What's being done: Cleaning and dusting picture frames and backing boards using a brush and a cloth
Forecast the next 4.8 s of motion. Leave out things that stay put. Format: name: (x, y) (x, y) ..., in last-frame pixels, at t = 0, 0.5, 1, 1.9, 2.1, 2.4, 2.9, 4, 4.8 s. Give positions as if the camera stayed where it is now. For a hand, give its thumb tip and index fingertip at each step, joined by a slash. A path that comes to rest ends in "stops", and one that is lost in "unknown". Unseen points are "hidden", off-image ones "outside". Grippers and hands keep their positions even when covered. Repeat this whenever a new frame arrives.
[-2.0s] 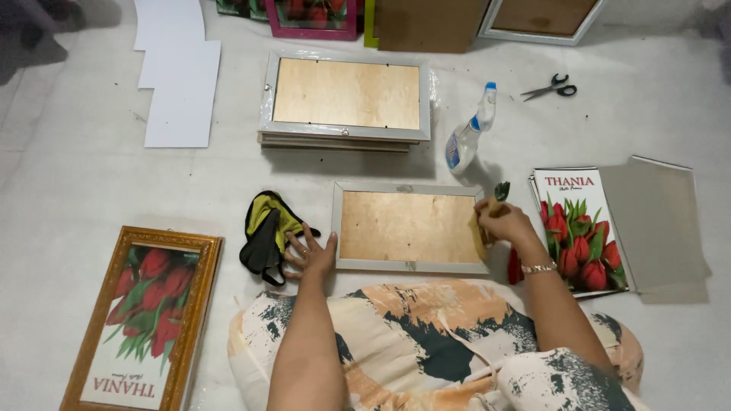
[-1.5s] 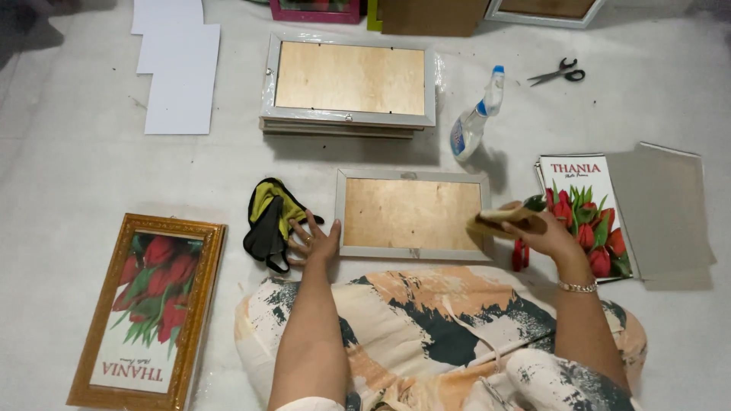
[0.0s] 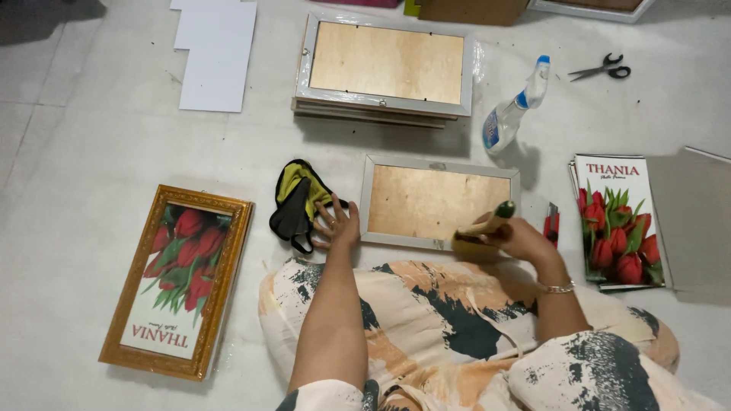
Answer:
wide wooden paintbrush with green tip: (481, 232) (385, 183) (386, 163) (534, 175) (494, 179) (416, 167) (396, 156) (386, 163) (398, 154)
left hand: (350, 202)/(332, 197) (347, 202)/(333, 197) (361, 203)/(333, 195) (374, 214)/(331, 194) (375, 214)/(331, 193) (374, 214)/(330, 192) (374, 212)/(331, 192) (356, 202)/(333, 196) (349, 201)/(333, 196)
right hand: (481, 243)/(477, 227) (385, 196)/(385, 181) (383, 177)/(391, 172) (545, 187)/(546, 177) (509, 188)/(502, 173) (431, 174)/(424, 159) (402, 164)/(396, 154) (400, 174)/(394, 159) (393, 167)/(401, 169)

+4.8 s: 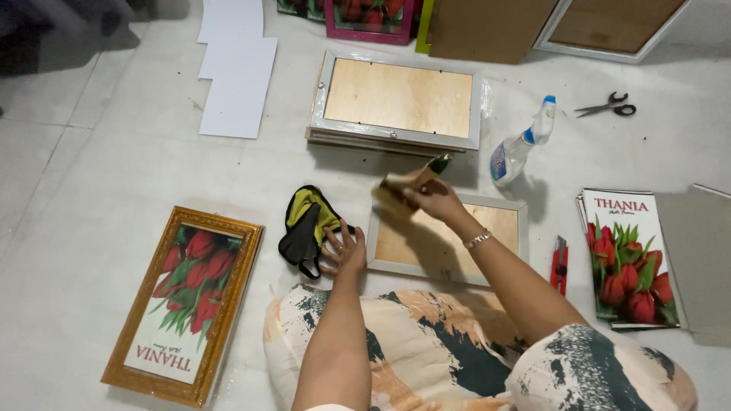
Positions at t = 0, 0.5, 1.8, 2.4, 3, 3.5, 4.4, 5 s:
wide wooden paintbrush with green tip: (407, 185) (487, 198) (526, 258) (481, 249) (443, 236) (415, 237) (407, 164) (570, 221)
right hand: (402, 197)/(410, 199) (467, 208)/(479, 210) (528, 261)/(528, 254) (481, 248)/(491, 254) (445, 242)/(450, 240) (415, 242)/(421, 241) (398, 172)/(407, 186) (560, 221)/(567, 233)

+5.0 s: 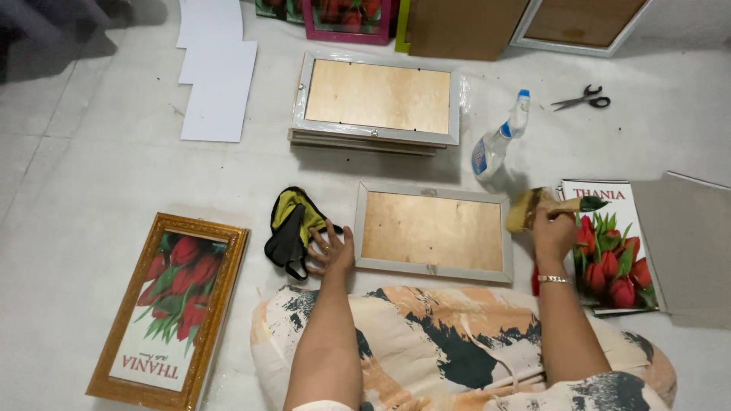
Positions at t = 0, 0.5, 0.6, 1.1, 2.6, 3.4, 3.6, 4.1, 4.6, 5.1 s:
wide wooden paintbrush with green tip: (548, 208) (404, 209) (374, 216) (453, 226) (491, 260) (506, 215) (508, 185) (476, 179) (435, 179) (400, 187)
right hand: (538, 209)/(546, 220) (400, 221)/(408, 202) (366, 223)/(376, 208) (440, 225)/(447, 237) (475, 261)/(478, 235) (494, 221)/(507, 215) (499, 192)/(508, 188) (460, 186)/(474, 183) (423, 185)/(437, 185) (395, 192)/(403, 190)

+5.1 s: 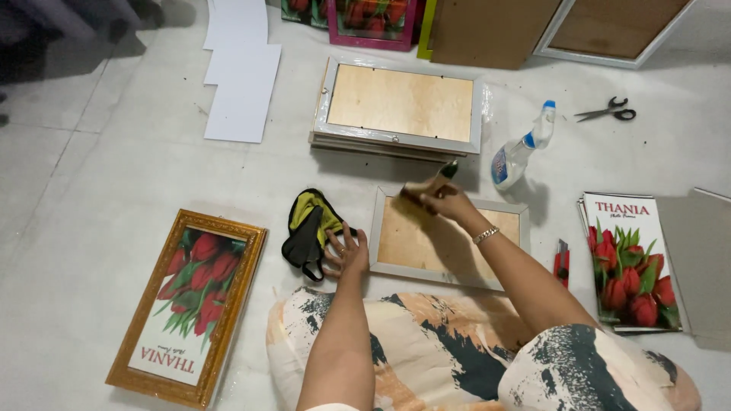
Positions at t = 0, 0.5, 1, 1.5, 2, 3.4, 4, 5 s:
wide wooden paintbrush with green tip: (423, 192) (398, 202) (445, 194) (543, 208) (389, 216) (390, 240) (564, 248) (550, 213)
left hand: (358, 229)/(343, 224) (359, 228)/(345, 223) (361, 229)/(344, 223) (361, 229)/(343, 225) (357, 231)/(341, 225) (356, 228)/(342, 222) (372, 227)/(343, 220) (376, 231)/(340, 220)
right hand: (417, 197)/(425, 195) (393, 210)/(403, 212) (442, 201)/(447, 206) (533, 218)/(543, 219) (382, 218)/(390, 220) (379, 237)/(387, 255) (549, 244)/(555, 258) (566, 229)/(555, 211)

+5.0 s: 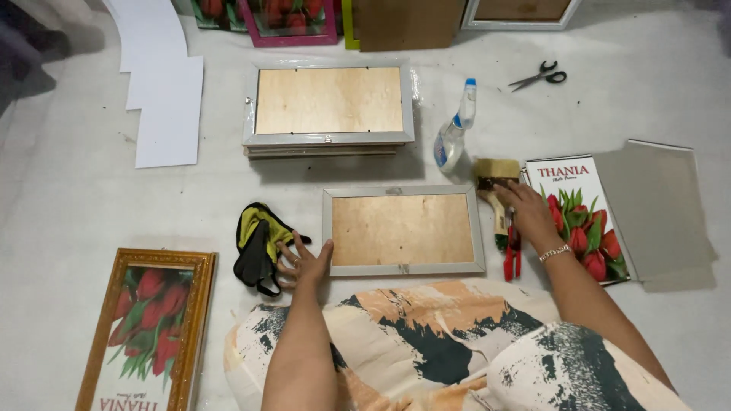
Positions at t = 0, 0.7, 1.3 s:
red utility knife: (513, 248) (526, 256) (501, 280)
left hand: (330, 238)/(294, 232) (331, 242)/(293, 234) (382, 285)/(369, 250)
right hand: (515, 207)/(503, 191) (525, 246)/(520, 246) (506, 255)/(502, 250)

